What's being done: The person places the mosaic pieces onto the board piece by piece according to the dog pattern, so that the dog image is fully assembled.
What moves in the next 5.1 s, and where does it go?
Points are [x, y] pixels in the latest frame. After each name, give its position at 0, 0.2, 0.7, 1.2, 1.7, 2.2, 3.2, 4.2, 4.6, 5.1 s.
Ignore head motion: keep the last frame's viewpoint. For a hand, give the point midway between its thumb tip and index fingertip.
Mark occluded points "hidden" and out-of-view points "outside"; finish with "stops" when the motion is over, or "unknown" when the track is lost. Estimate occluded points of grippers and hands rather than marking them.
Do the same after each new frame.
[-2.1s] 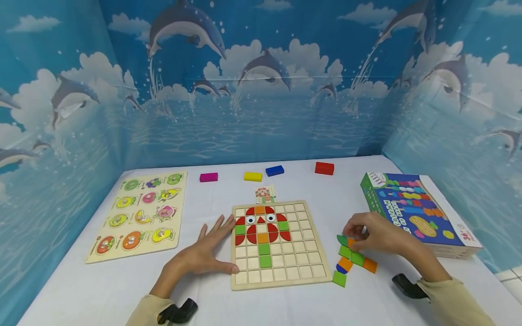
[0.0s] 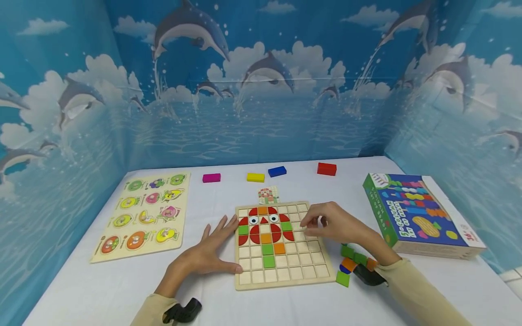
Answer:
orange square tile: [372, 237] [372, 237] [371, 237] [371, 237] [343, 232] [339, 230] [298, 244] [291, 247] stops
right hand: [311, 231] [331, 228] [354, 228] [356, 233] [349, 228] [348, 232] [308, 240] [321, 226] [341, 238] [340, 236]

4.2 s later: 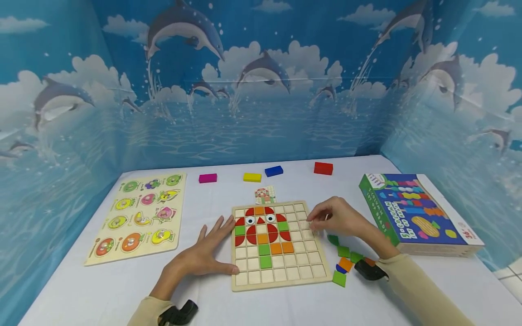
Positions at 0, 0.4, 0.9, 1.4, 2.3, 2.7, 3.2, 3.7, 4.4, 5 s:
dark green quarter-circle tile: [333, 239] [332, 239] [329, 233] [317, 230] [312, 229] [303, 235] [298, 246] stops
right hand: [317, 226] [337, 237] [336, 236] [319, 234] [315, 225] [313, 233] [309, 246] [309, 249] [340, 259] [343, 265]

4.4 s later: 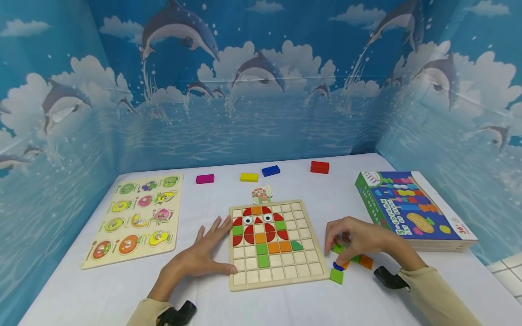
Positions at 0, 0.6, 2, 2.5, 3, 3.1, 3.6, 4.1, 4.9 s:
blue semicircle tile: [338, 266] [337, 267] hidden [308, 242] stops
orange square tile: [343, 263] [339, 260] [334, 247] [334, 247] [334, 247] [334, 247] hidden hidden hidden
right hand: [337, 257] [339, 263] [319, 231] [316, 243] [316, 242] [316, 243] [313, 248] [314, 251] [320, 248]

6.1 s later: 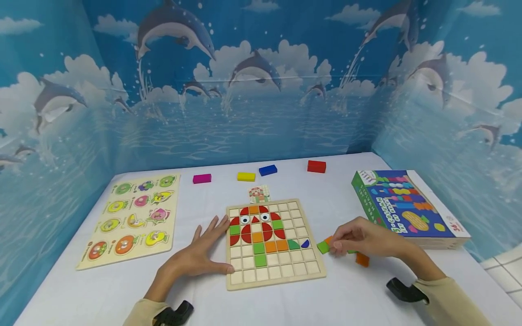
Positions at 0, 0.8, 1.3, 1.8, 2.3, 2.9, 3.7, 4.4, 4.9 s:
orange square tile: [329, 241] [325, 237] [327, 231] [327, 232] [327, 232] [327, 232] [330, 235] [322, 221] [286, 245]
orange square tile: [362, 259] [336, 247] [339, 233] stops
light green square tile: [323, 246] [323, 248] [319, 235] stops
right hand: [343, 250] [336, 245] [337, 229] [327, 217] [326, 221] [327, 223] [334, 235] [326, 226] [293, 243]

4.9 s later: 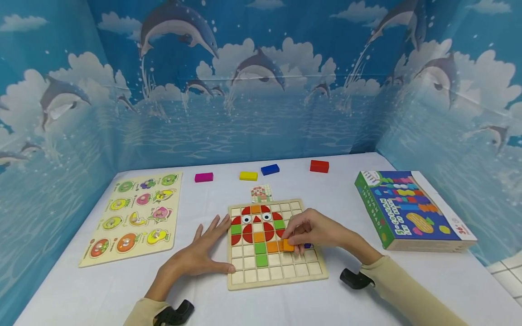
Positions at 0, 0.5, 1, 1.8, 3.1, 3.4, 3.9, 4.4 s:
orange square tile: [288, 245] [276, 258] stops
orange square tile: [345, 235] [345, 235] [345, 235] [345, 235] [336, 227] [326, 227] [302, 245] [291, 254]
right hand: [295, 243] [281, 255] [280, 258] [336, 236] [338, 227] [331, 227] [306, 240] [298, 250]

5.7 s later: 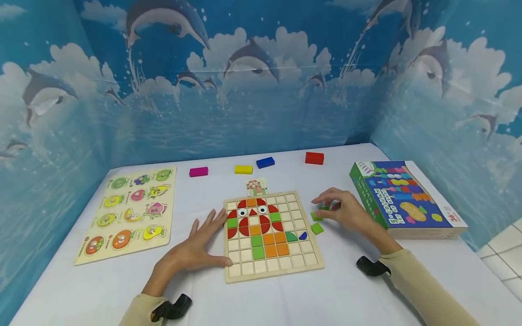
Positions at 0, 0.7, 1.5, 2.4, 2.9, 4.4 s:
light green square tile: [323, 207] [325, 209] [313, 218] [295, 244] stops
right hand: [322, 210] [330, 210] [321, 213] [303, 241] [302, 239] [325, 216]

